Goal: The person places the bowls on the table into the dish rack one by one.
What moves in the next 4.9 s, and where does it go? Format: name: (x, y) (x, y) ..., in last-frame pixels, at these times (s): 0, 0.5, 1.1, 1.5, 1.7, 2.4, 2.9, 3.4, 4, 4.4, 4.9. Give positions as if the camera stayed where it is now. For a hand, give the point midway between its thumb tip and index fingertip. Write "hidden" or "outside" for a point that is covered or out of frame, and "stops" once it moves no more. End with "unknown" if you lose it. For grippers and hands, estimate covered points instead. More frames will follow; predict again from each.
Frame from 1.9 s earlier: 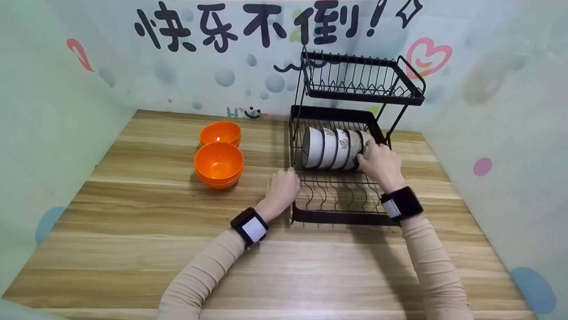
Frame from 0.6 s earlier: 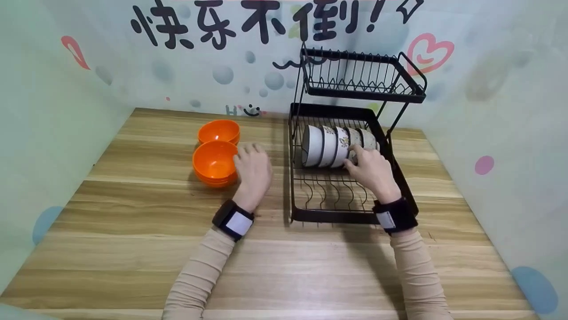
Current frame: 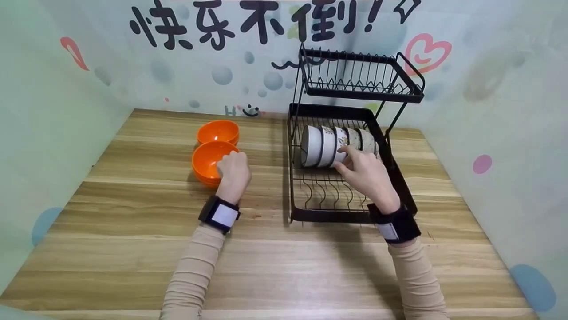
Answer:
orange plastic bowl: (213, 160) (213, 158) (232, 135) (265, 132) (283, 137) (311, 147) (317, 150) (321, 152) (327, 153) (327, 157) (326, 163)
left hand: (239, 157) (239, 154) (250, 147) (272, 151) (283, 157) (303, 168) (309, 170) (311, 169) (299, 161) (292, 172) (292, 176)
right hand: (335, 152) (331, 155) (329, 150) (327, 147) (326, 145) (329, 142) (330, 141) (333, 140) (340, 138) (339, 140) (333, 142)

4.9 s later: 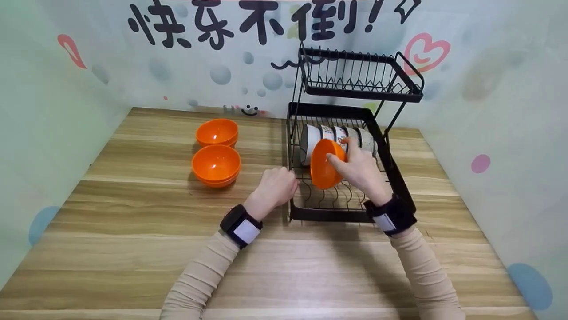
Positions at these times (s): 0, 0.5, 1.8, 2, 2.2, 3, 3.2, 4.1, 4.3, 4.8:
orange plastic bowl: (326, 164) (321, 176) (316, 184) stops
left hand: (292, 176) (291, 176) (290, 176) (290, 176) (290, 176) (291, 176) (289, 171) (239, 160) stops
right hand: (333, 142) (322, 152) (319, 160) (319, 159) (319, 160) (318, 161) (320, 161) stops

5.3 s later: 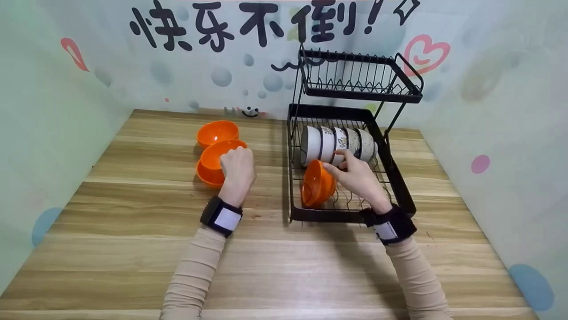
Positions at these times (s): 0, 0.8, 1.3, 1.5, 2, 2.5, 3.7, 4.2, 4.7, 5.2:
orange plastic bowl: (220, 154) (289, 137) (312, 148) (315, 148) (319, 149) (322, 152) (352, 146) (354, 155) (348, 170) (338, 184)
left hand: (244, 154) (290, 155) (306, 165) (309, 167) (313, 168) (314, 165) (254, 157) (247, 163) (246, 164) (243, 165)
right hand: (328, 152) (331, 139) (326, 135) (327, 135) (329, 137) (331, 138) (365, 128) (367, 135) (357, 147) (344, 157)

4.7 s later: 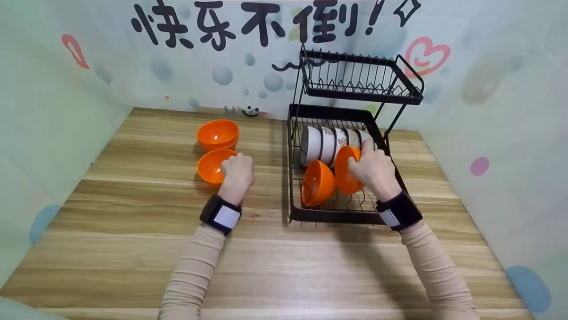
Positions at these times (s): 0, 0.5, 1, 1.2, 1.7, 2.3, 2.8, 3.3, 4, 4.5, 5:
orange plastic bowl: (348, 170) (338, 184) stops
orange plastic bowl: (214, 168) (213, 169) (213, 168) (213, 168) (217, 167) (248, 142) (283, 138) (304, 140) (316, 143) (320, 142) (344, 139)
left hand: (245, 163) (242, 164) (242, 164) (242, 163) (244, 160) (257, 155) (277, 154) (292, 156) (304, 160) (304, 151) (272, 133)
right hand: (357, 147) (344, 157) (338, 159) (336, 159) (335, 156) (335, 141) (331, 133) (322, 134) (322, 135) (329, 135) (352, 132)

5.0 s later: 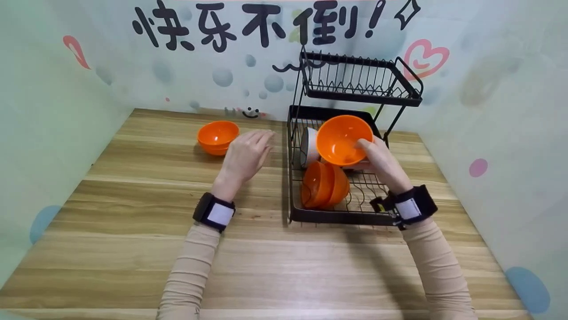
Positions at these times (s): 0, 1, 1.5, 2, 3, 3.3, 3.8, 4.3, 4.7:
orange plastic bowl: (344, 140) (365, 157) (362, 171) (353, 184) stops
orange plastic bowl: (217, 135) (217, 135) (217, 135) (218, 132) (217, 132) (218, 129) (229, 122) (261, 122) (291, 131)
left hand: (272, 134) (233, 128) (228, 136) (223, 142) (219, 139) (220, 136) (229, 131) (260, 135) (288, 146)
right hand: (352, 133) (378, 143) (372, 153) (357, 158) (348, 159) (347, 158) (348, 147) (342, 135) (331, 135)

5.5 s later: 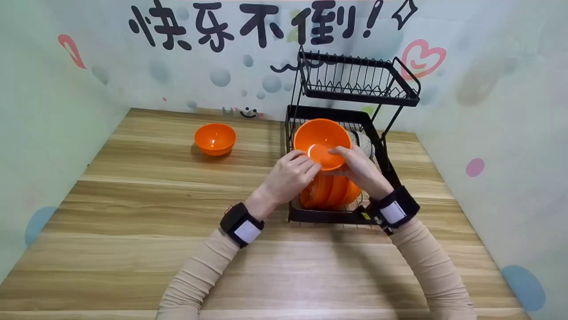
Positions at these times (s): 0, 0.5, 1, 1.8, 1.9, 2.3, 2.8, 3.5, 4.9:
orange plastic bowl: (322, 144) (328, 146) (350, 143) (380, 148) (381, 150) (380, 158) (374, 172) (364, 185) (365, 189)
orange plastic bowl: (215, 140) (215, 140) (215, 140) (215, 140) (215, 140) (215, 140) (215, 136) (216, 138) (225, 133)
left hand: (314, 160) (318, 159) (287, 141) (234, 133) (232, 134) (229, 139) (224, 144) (223, 147) (229, 145)
right hand: (325, 140) (333, 142) (354, 137) (386, 136) (389, 137) (390, 141) (380, 152) (363, 161) (354, 146)

